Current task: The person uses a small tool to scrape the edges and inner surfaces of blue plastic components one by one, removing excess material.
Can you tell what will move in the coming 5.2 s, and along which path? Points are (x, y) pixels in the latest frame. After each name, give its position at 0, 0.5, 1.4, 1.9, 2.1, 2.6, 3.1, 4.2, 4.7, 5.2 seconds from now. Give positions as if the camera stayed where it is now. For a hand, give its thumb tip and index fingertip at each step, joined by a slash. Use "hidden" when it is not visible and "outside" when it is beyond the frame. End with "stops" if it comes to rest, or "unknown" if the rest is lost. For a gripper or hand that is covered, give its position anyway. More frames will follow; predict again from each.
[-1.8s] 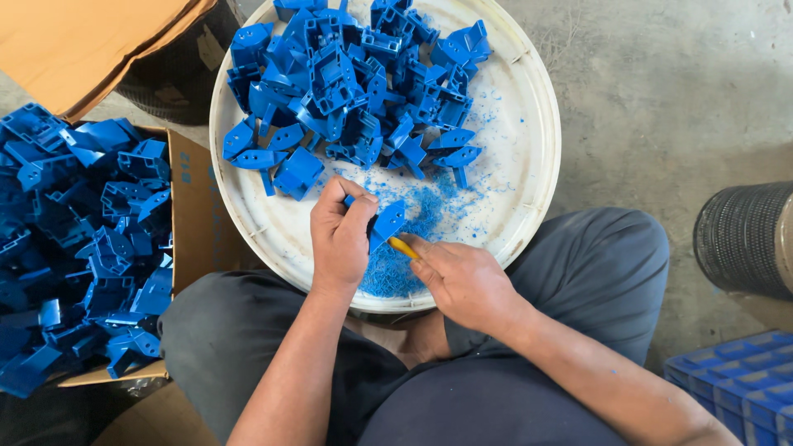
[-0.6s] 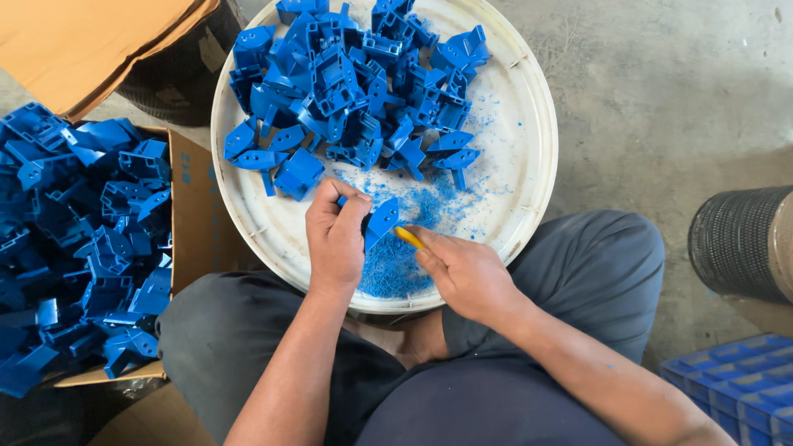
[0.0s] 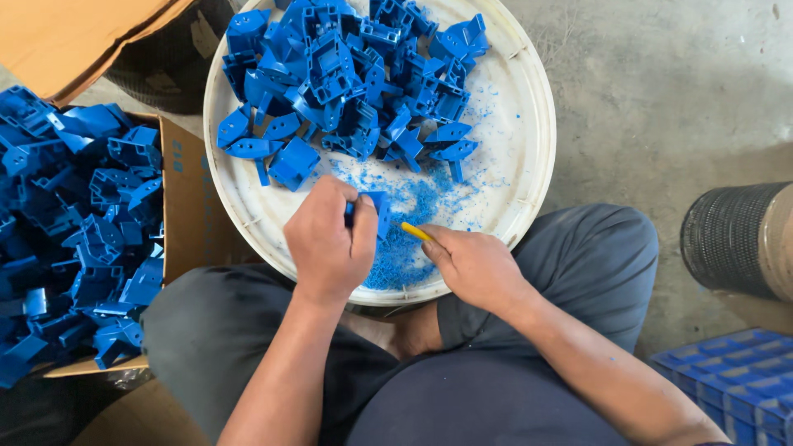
blue plastic component: (377, 211) (368, 213) (381, 226) (389, 238) (388, 238) (390, 239) (386, 234) (387, 232) (378, 223) (381, 231)
yellow utility knife: (418, 232) (419, 225) (424, 227) (419, 249) (417, 249) (416, 252) (413, 246) (414, 233) (417, 229) (421, 240)
left hand: (362, 197)/(353, 203) (359, 190)/(355, 195) (415, 260)/(393, 209) (411, 270)/(404, 223) (409, 270)/(403, 227) (408, 271)/(406, 231) (417, 263)/(404, 227) (426, 247)/(398, 209) (421, 240)/(393, 204) (416, 258)/(397, 211)
right hand: (426, 247)/(419, 231) (428, 237)/(420, 227) (429, 236)/(417, 219) (420, 258)/(419, 241) (418, 259)/(419, 243) (415, 261)/(421, 245) (422, 256)/(419, 235) (429, 245)/(418, 224) (425, 238)/(418, 230) (422, 249)/(420, 235)

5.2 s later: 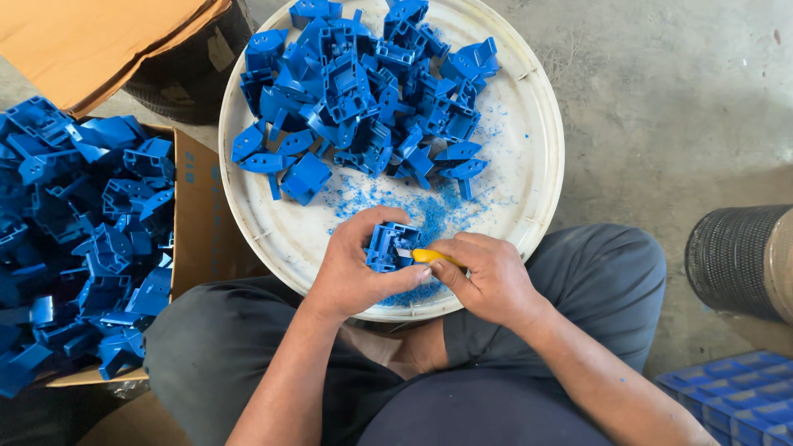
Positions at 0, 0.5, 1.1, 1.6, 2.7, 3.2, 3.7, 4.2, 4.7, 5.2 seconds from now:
left hand: (425, 275)/(408, 227) (424, 274)/(409, 227) (423, 276)/(411, 227) (418, 276)/(409, 228) (417, 263)/(403, 224) stops
right hand: (431, 266)/(429, 251) (430, 264)/(429, 250) (428, 263)/(428, 248) (427, 265)/(427, 250) (433, 250)/(430, 259) (433, 250)/(434, 261) (429, 252)/(438, 264) (426, 259)/(434, 268) (438, 253)/(435, 253) (432, 254)/(434, 253)

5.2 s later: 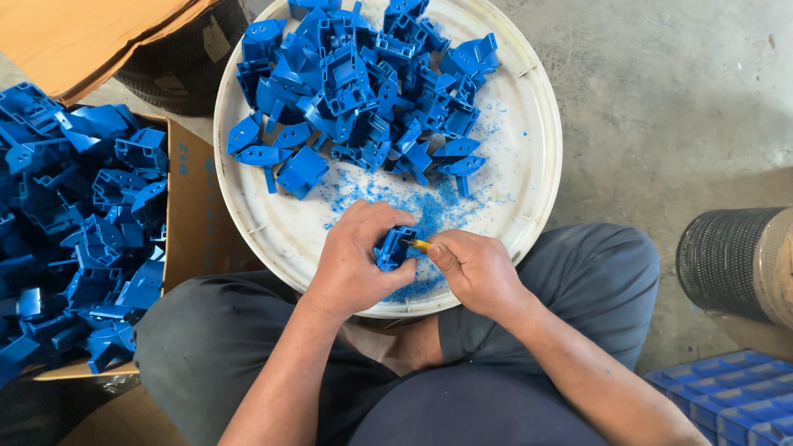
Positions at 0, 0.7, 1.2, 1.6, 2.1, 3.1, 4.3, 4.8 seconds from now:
left hand: (411, 261)/(410, 224) (410, 265)/(410, 226) (415, 260)/(406, 221) (431, 253)/(407, 220) (430, 259)/(404, 216) (429, 251)/(404, 215) (427, 255)/(402, 216) (423, 261)/(404, 217)
right hand: (429, 248)/(431, 247) (426, 251)/(429, 251) (425, 254)/(422, 227) (436, 247)/(421, 220) (432, 239)/(437, 263) (427, 246)/(427, 263) (432, 245)/(424, 237) (429, 252)/(423, 230)

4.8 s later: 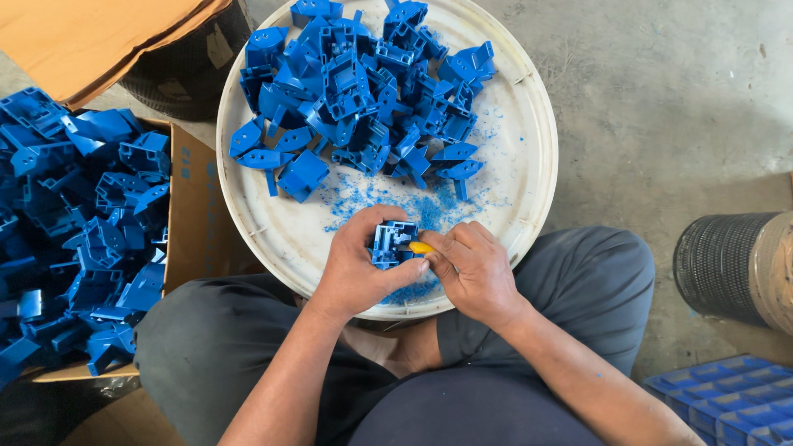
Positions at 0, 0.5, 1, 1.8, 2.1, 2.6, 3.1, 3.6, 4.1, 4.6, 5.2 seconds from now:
blue plastic component: (393, 244) (394, 245) (393, 245) (393, 245) (394, 247) (395, 261) (389, 257) (389, 256) (389, 257) (388, 260) (370, 257)
yellow utility knife: (421, 248) (420, 246) (420, 247) (419, 248) (418, 252) (416, 270) (414, 269) (414, 268) (414, 265) (451, 242) (464, 239)
left hand: (423, 266)/(404, 222) (424, 265)/(405, 224) (421, 265)/(404, 223) (422, 264)/(405, 225) (420, 265)/(404, 226) (413, 282)/(410, 245) (411, 282)/(406, 240) (412, 286)/(406, 239) (417, 293)/(406, 240) (422, 290)/(400, 234) (394, 265)/(376, 225)
right hand: (428, 257)/(422, 236) (427, 257)/(421, 235) (427, 257)/(421, 235) (427, 257)/(422, 238) (425, 259)/(423, 253) (423, 270)/(427, 279) (419, 276)/(417, 265) (421, 273)/(417, 263) (422, 267)/(431, 275) (450, 253)/(443, 259) (460, 249)/(452, 251)

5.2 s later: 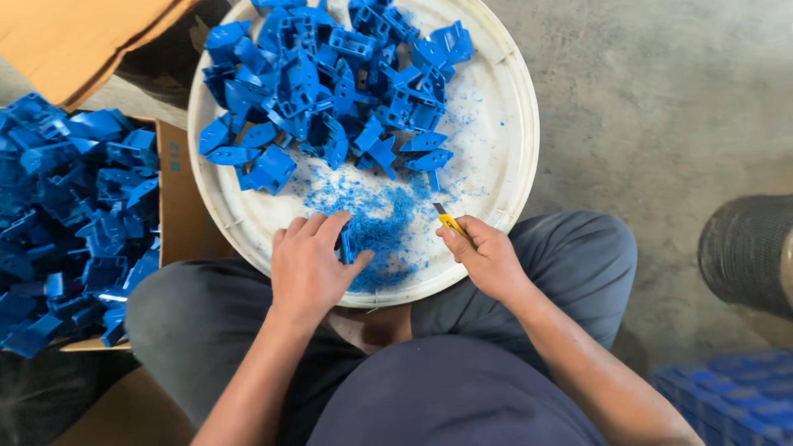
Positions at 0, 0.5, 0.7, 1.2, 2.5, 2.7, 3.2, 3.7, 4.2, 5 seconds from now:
blue plastic component: (346, 244) (361, 240) (361, 243) (386, 228) (341, 233) (340, 234) (336, 223) (370, 241) stops
yellow utility knife: (451, 224) (434, 224) (438, 215) (434, 206) (394, 243) (393, 247) (404, 235) (411, 236) (409, 241) (409, 248)
left hand: (372, 252)/(352, 212) (395, 264)/(359, 215) (396, 264)/(359, 215) (392, 259)/(354, 198) (356, 224)/(347, 207) (357, 226)/(347, 209) (351, 214)/(338, 203) (351, 208)/(367, 223) stops
right hand: (446, 235)/(440, 236) (421, 241)/(416, 229) (422, 233)/(416, 222) (408, 229)/(408, 201) (393, 247)/(397, 246) (391, 251)/(398, 253) (404, 242)/(400, 230) (381, 255)/(415, 238) (384, 255)/(421, 246) (382, 259)/(421, 258)

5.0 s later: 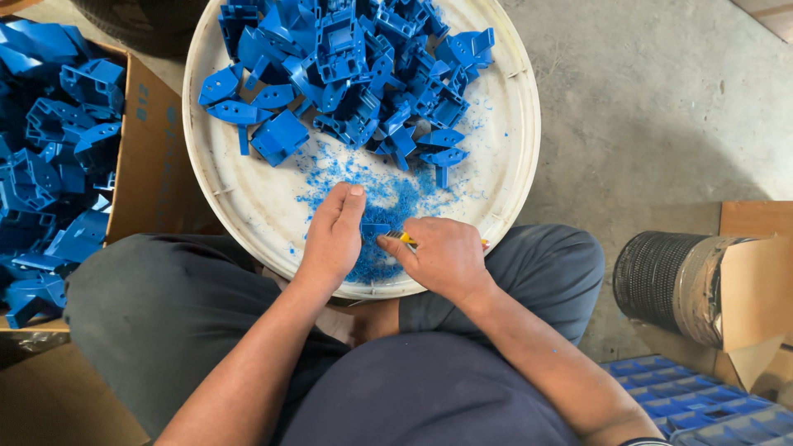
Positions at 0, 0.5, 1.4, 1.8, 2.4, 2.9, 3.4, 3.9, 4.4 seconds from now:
yellow utility knife: (408, 238) (416, 226) (407, 221) (407, 228) (418, 232) (420, 229) (415, 230) (414, 233) (414, 238)
left hand: (356, 187)/(363, 210) (356, 186)/(372, 200) (352, 183)/(358, 197) (351, 179)/(356, 195) (334, 170)/(349, 189) (375, 194)/(381, 198) (377, 206)/(378, 209) stops
right hand: (380, 246)/(417, 250) (391, 237)/(395, 221) (376, 251)/(415, 226) (376, 251)/(415, 233) (386, 256)/(401, 230) (387, 242)/(400, 222) (385, 247)/(424, 237) (385, 244)/(418, 240) (385, 245)/(418, 249)

